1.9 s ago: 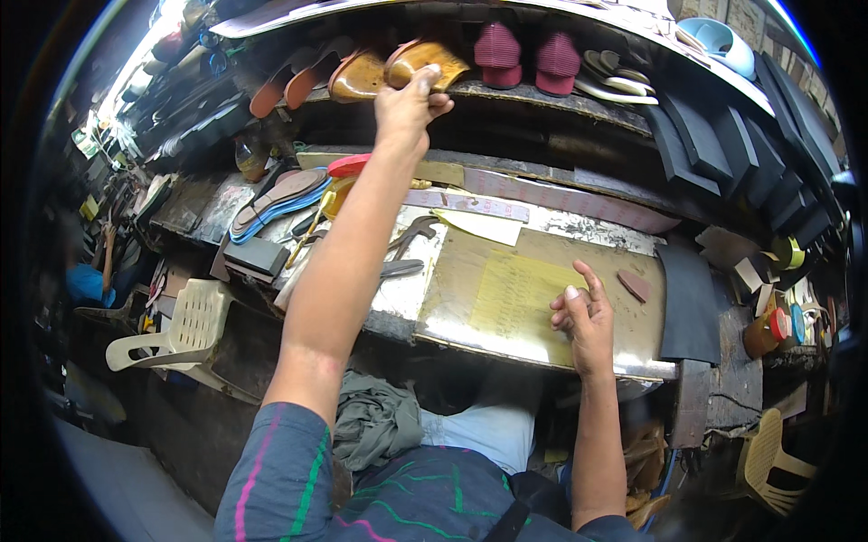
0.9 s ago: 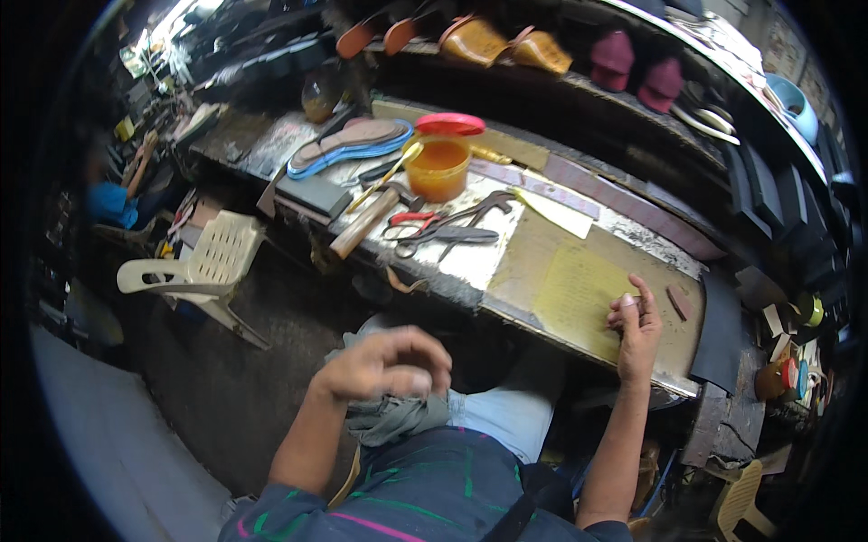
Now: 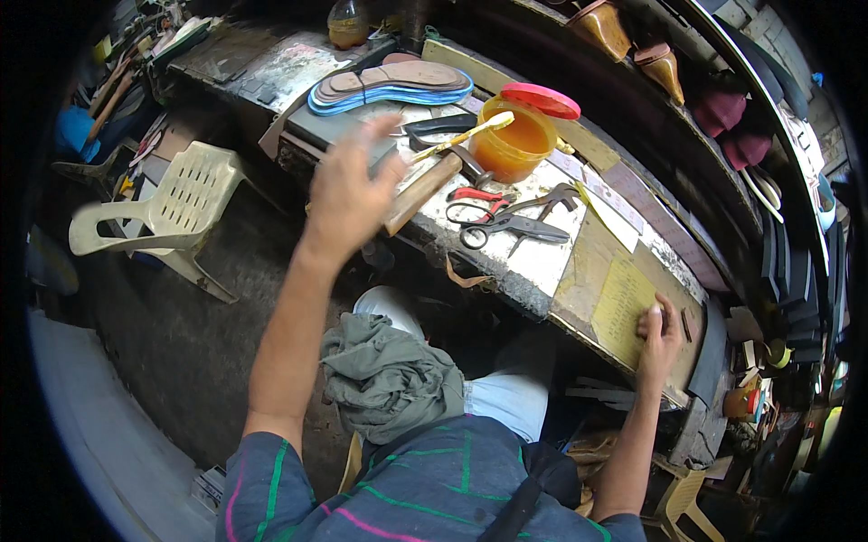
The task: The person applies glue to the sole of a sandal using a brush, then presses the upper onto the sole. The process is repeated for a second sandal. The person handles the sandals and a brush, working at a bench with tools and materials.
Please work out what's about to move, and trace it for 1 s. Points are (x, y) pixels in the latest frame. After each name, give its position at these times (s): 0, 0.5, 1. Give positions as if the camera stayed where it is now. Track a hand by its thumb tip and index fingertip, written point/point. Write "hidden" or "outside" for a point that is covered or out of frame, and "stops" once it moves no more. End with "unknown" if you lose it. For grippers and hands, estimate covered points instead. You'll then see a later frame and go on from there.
yellow glue brush: (461, 137) (377, 45) (238, 258)
clear tub of amber glue: (514, 141) (516, 141) (533, 144)
left hand: (401, 154)/(395, 120) (369, 106)/(375, 89) (235, 279)/(230, 270)
right hand: (654, 306)/(657, 293) (526, 161)/(583, 137) (617, 289)/(634, 264)

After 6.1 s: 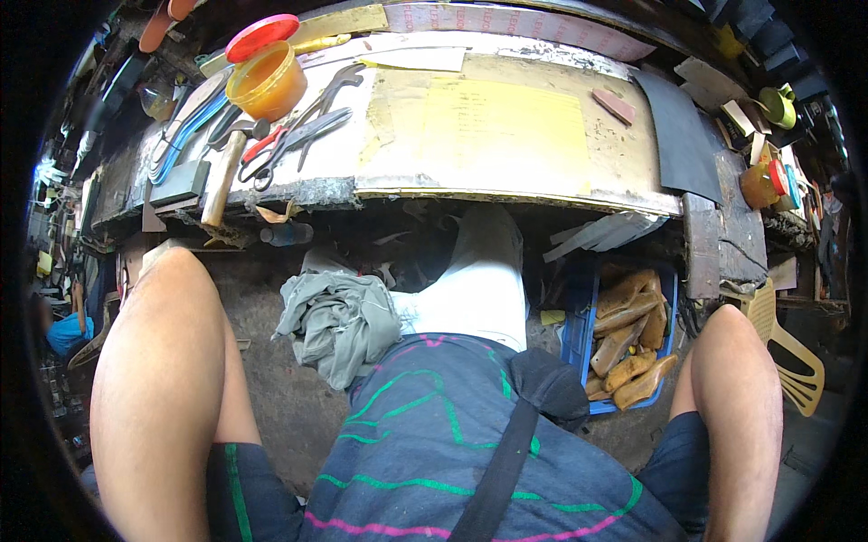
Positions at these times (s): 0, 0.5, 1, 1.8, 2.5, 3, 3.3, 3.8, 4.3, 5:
black-handled knife: (224, 125) (224, 125) (224, 125) (215, 107) (252, 263) (257, 272) (262, 275) (277, 272) (281, 267) (323, 119)
brown leather blade sheath: (613, 106) (613, 106) (613, 106) (544, 105) (408, 217) (405, 230) (413, 229) (403, 249) (373, 256) hidden

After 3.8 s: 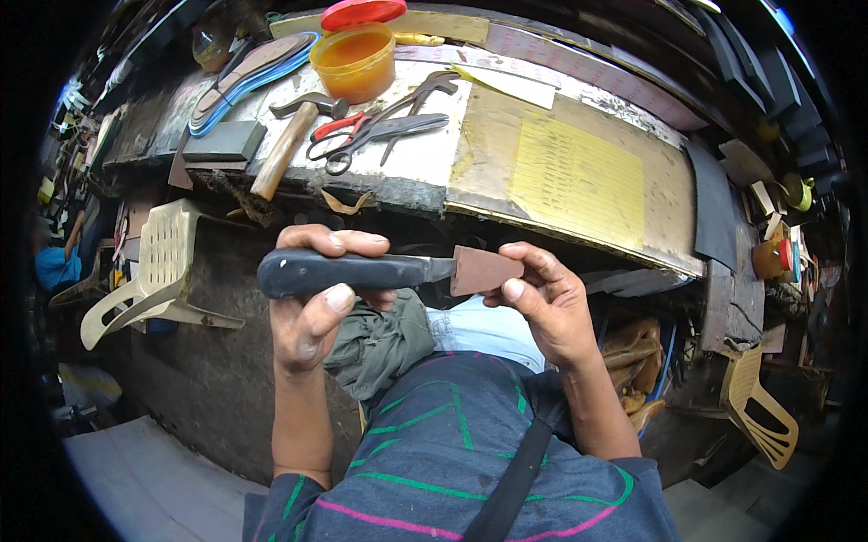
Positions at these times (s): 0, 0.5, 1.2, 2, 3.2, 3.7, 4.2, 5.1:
clear tub of amber glue: (354, 64) (354, 64) (354, 64) (354, 64) (354, 61) (352, 50) (559, 141) (604, 183)
round pink-red lid: (362, 14) (362, 14) (362, 14) (362, 14) (353, 20) (355, 4) (591, 120) (632, 167)
black-handled knife: (369, 271) (363, 265) (415, 118) (445, 78) (434, 89) stops
brown leather blade sheath: (484, 271) (459, 272) hidden hidden (401, 130) stops
left hand: (340, 297)/(328, 238) (367, 276)/(355, 240) (412, 138)/(408, 101) (432, 99)/(419, 78) (359, 83)/(305, 21) (358, 70)/(299, 11) (555, 194)/(538, 58) (597, 211)/(572, 125)
right hand: (508, 285)/(501, 244) (482, 296)/(470, 253) (619, 175)/(613, 158) (619, 172)/(610, 159) (606, 171)/(600, 155) (611, 173)/(604, 156) (676, 170)/(642, 145) (626, 201)/(640, 162)

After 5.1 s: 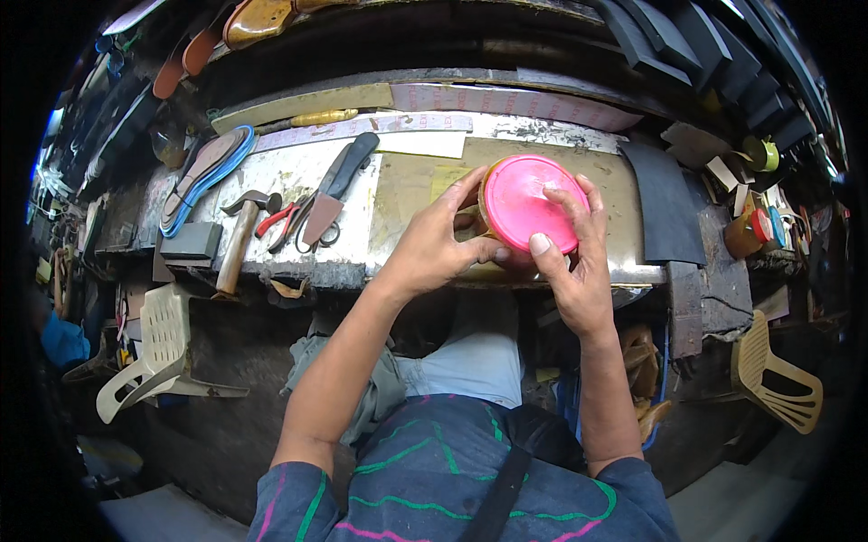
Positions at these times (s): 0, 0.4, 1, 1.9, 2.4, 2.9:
clear tub of amber glue: (515, 224) (518, 219) (528, 224) (527, 200) stops
round pink-red lid: (534, 203) (535, 205) (541, 201) (539, 181) (532, 179) (532, 179)
left hand: (511, 254)/(480, 170) (507, 251)/(477, 164) (505, 181)/(475, 186) (522, 133)/(508, 134) (447, 267)/(442, 220) (390, 363)/(388, 349)
right hand: (534, 240)/(549, 192) (520, 242)/(553, 190) (589, 152)/(563, 142) (565, 144)/(558, 154) (634, 163)/(620, 148) (644, 200)/(624, 193)

